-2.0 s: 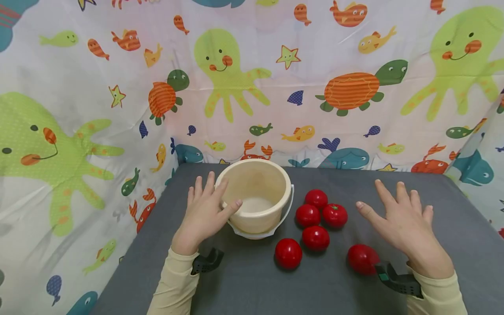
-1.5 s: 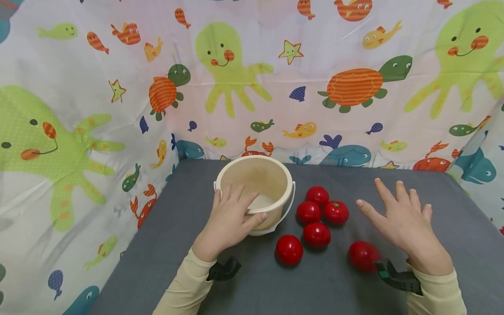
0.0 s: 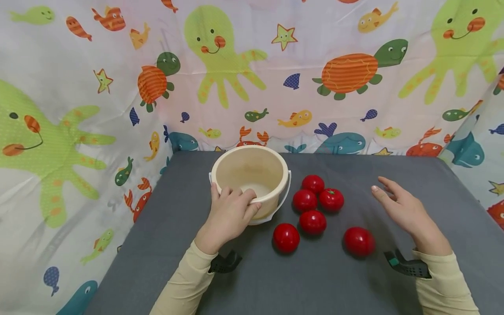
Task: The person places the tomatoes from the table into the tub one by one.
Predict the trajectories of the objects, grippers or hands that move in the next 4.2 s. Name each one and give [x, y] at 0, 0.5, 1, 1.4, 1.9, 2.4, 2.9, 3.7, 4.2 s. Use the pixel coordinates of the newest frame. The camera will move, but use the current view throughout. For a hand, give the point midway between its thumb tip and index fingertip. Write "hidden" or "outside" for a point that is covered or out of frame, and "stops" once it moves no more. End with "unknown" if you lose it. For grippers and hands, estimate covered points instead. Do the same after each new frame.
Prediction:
red tomato: [359, 242] [359, 242] [356, 240] [357, 240] [358, 234] [367, 196] [337, 155] [259, 153] [246, 174]
right hand: [375, 183] [362, 212] [351, 226] [351, 227] [354, 222] [364, 184] [334, 142] [258, 142] [246, 164]

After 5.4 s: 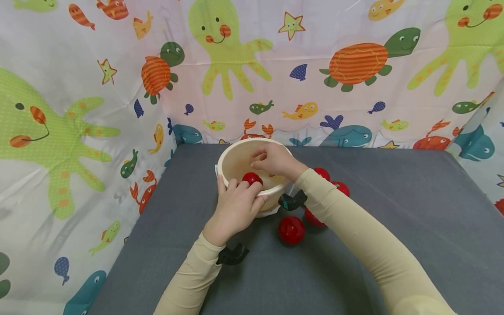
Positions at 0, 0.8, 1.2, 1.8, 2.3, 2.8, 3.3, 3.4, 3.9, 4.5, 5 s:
red tomato with green stem: [342, 189] [342, 189] [342, 189] [342, 189] [342, 189] [334, 192] [335, 192] [335, 193] [341, 184] [333, 143] [280, 137]
right hand: [254, 161] [307, 134] [363, 143] [366, 170] [346, 180] [339, 181] [339, 182] [339, 182] [345, 172] [336, 132] [282, 127]

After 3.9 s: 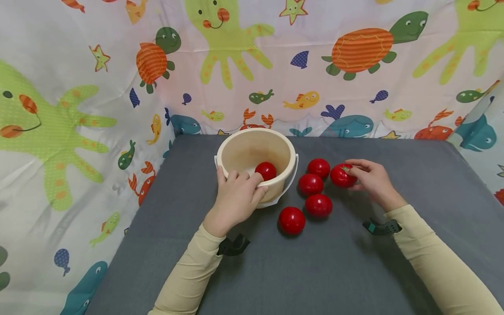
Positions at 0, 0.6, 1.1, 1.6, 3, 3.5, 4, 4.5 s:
red tomato with green stem: [343, 176] [336, 134] [282, 128] [256, 147] [255, 160] [248, 173] hidden hidden
right hand: [346, 164] [338, 122] [283, 118] [256, 138] [253, 151] [254, 152] [254, 150] [281, 130]

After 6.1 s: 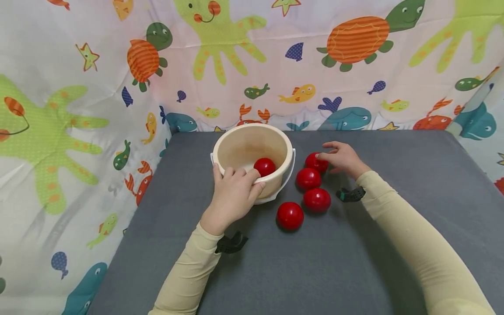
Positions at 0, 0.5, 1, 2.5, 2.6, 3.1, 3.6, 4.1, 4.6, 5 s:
red tomato: [317, 163] [316, 162] [316, 162] [312, 133] [312, 127] [290, 115] [260, 128] [249, 142] [249, 148] [249, 149]
right hand: [321, 151] [315, 155] [316, 155] [311, 124] [310, 118] [288, 105] [259, 118] [249, 133] [248, 140] [248, 142]

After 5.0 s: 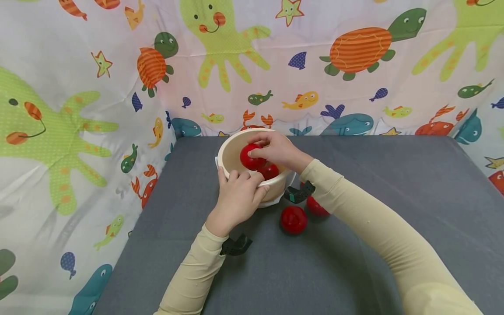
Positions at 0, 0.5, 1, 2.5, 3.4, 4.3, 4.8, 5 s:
red tomato: [253, 157] [247, 174] stops
right hand: [252, 148] [252, 151] [252, 151] [347, 123] [333, 170] [314, 175] stops

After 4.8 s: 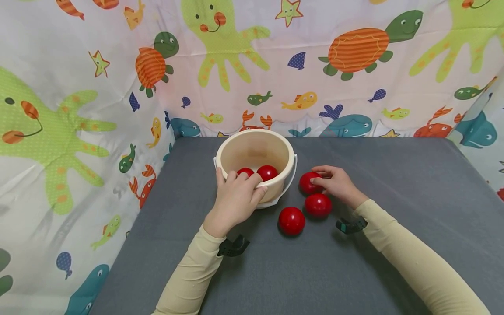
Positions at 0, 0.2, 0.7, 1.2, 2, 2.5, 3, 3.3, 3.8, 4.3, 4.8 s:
red tomato: [311, 183] [311, 183] [312, 182] [323, 153] [291, 120] [263, 128] [258, 146] [257, 152] [255, 156] [255, 158] [246, 172]
right hand: [312, 175] [311, 175] [313, 172] [325, 144] [293, 110] [265, 118] [260, 137] [257, 145] [256, 150] stops

